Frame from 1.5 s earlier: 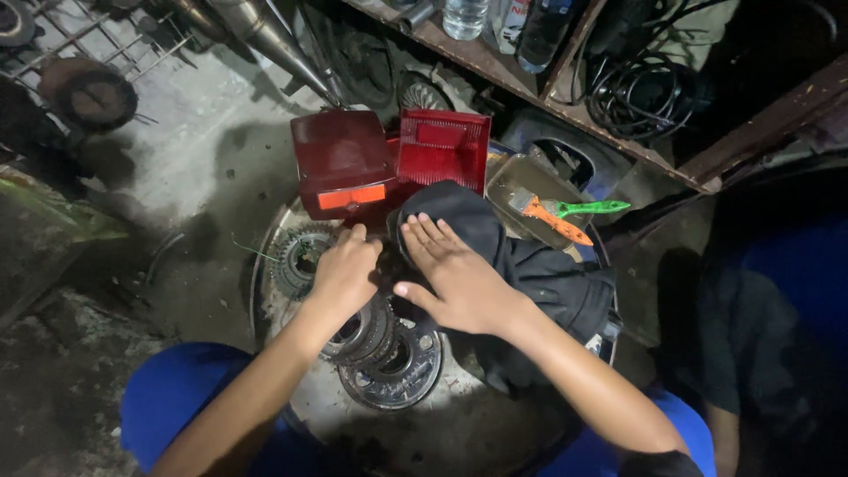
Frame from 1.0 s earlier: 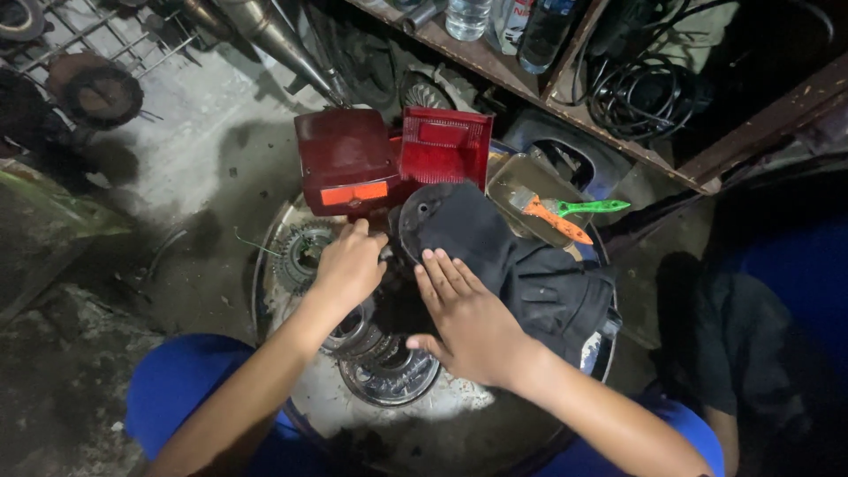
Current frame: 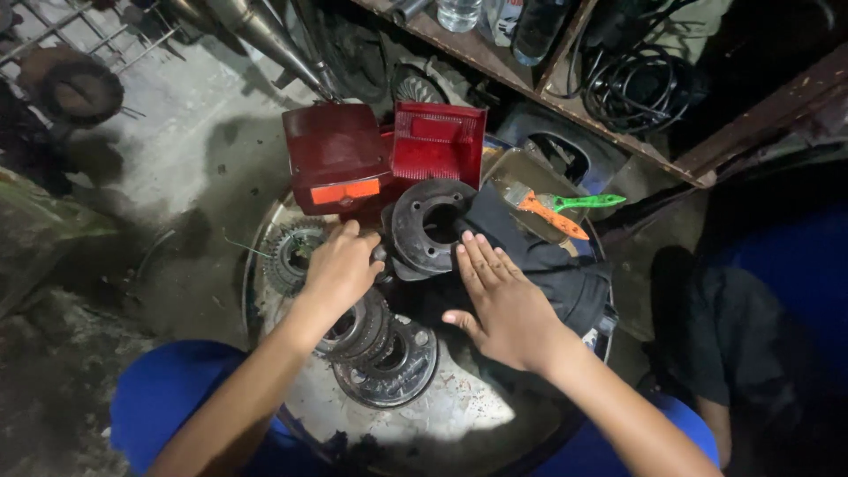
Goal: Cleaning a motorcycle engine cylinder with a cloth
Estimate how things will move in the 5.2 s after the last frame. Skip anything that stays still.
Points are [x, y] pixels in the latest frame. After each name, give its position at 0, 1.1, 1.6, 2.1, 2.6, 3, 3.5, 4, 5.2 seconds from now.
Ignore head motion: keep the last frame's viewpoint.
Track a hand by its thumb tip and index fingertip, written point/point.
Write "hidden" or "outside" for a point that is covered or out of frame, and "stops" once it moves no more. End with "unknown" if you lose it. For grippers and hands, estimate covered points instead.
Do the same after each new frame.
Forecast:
dark grey cloth: [525, 281] [520, 287] [530, 287] [510, 290] [505, 292] [514, 289] [511, 287] [506, 282] [498, 288]
right hand: [441, 320]/[460, 250] [437, 284]/[468, 221] [430, 317]/[464, 248] [483, 241]/[484, 235] [536, 213]/[506, 206] [461, 311]/[471, 252] [460, 288]/[472, 221] [435, 318]/[447, 243] [449, 280]/[451, 246]

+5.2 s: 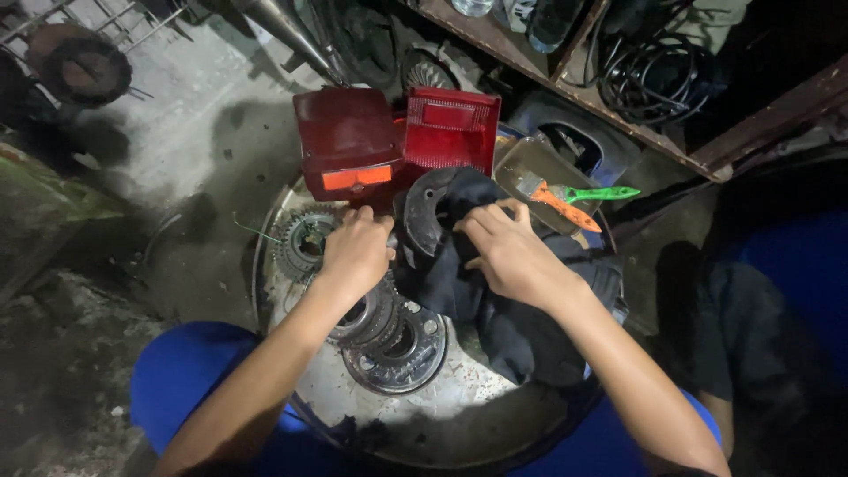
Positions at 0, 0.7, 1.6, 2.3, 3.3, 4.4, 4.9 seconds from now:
left hand: [393, 256]/[387, 228] [390, 252]/[387, 224] [392, 254]/[389, 230] [394, 256]/[387, 230] [390, 254]/[385, 230] [390, 228]/[389, 236] [390, 235]/[388, 239]
right hand: [461, 269]/[465, 234] [463, 265]/[458, 234] [475, 261]/[465, 239] [477, 255]/[461, 230] stops

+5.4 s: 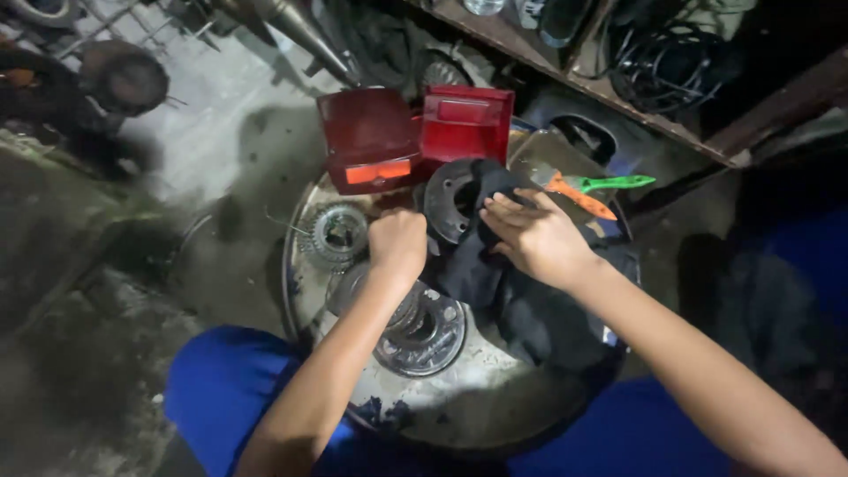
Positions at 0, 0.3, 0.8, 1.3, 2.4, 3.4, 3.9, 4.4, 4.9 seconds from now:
dark grey cloth: [527, 268] [532, 266] [537, 262] [538, 256] [540, 260] stops
right hand: [494, 246]/[487, 216] [495, 246]/[486, 216] [505, 246]/[489, 223] [501, 270]/[490, 214] [492, 285]/[493, 225] [499, 270]/[504, 213] [487, 276]/[490, 220] [487, 273]/[494, 216] [495, 268]/[502, 214]

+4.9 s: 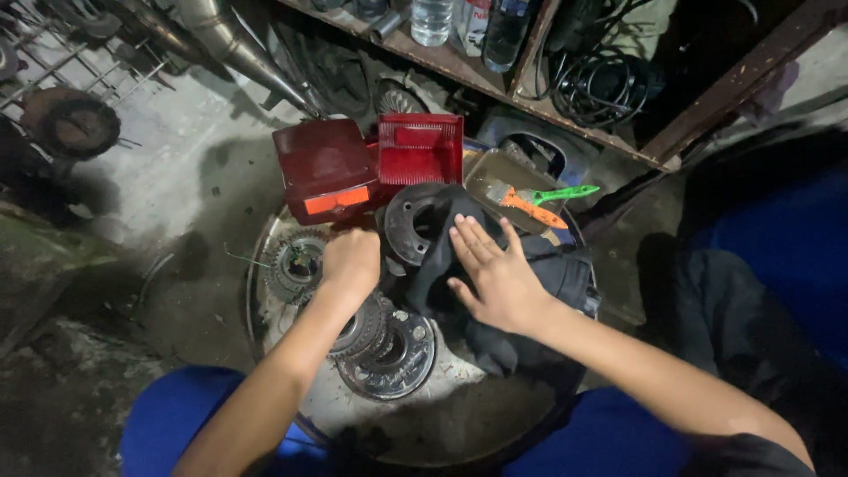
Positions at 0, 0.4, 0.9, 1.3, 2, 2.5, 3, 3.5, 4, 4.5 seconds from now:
right hand: [452, 285]/[455, 232] [441, 307]/[445, 248] [438, 312]/[447, 249] [446, 293]/[454, 235] [440, 308]/[448, 248] [447, 294]/[450, 239] [443, 307]/[448, 247] [454, 292]/[456, 238] [447, 315]/[450, 252] [447, 308]/[456, 247]

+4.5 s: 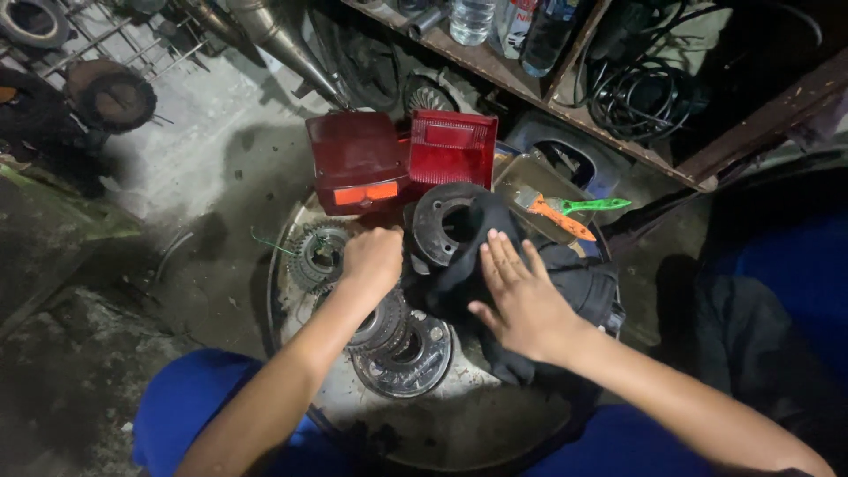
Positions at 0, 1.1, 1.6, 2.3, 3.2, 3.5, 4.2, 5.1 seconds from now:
right hand: [470, 312]/[484, 251] [477, 307]/[484, 254] [467, 320]/[482, 252] [466, 336]/[478, 255] [471, 315]/[473, 254] [472, 312]/[470, 257] [484, 294]/[481, 241] [463, 305]/[464, 250]

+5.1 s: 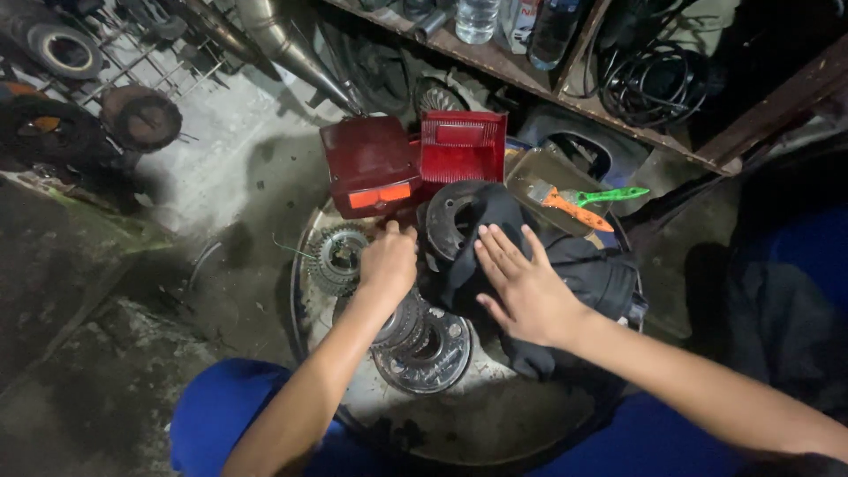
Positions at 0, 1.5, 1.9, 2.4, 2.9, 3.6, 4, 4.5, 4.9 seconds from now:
right hand: [478, 300]/[477, 246] [497, 297]/[492, 242] [497, 304]/[488, 241] [499, 313]/[488, 251] [486, 315]/[490, 252] [485, 290]/[497, 237] [478, 307]/[486, 251] [486, 305]/[484, 250] [486, 299]/[483, 242]

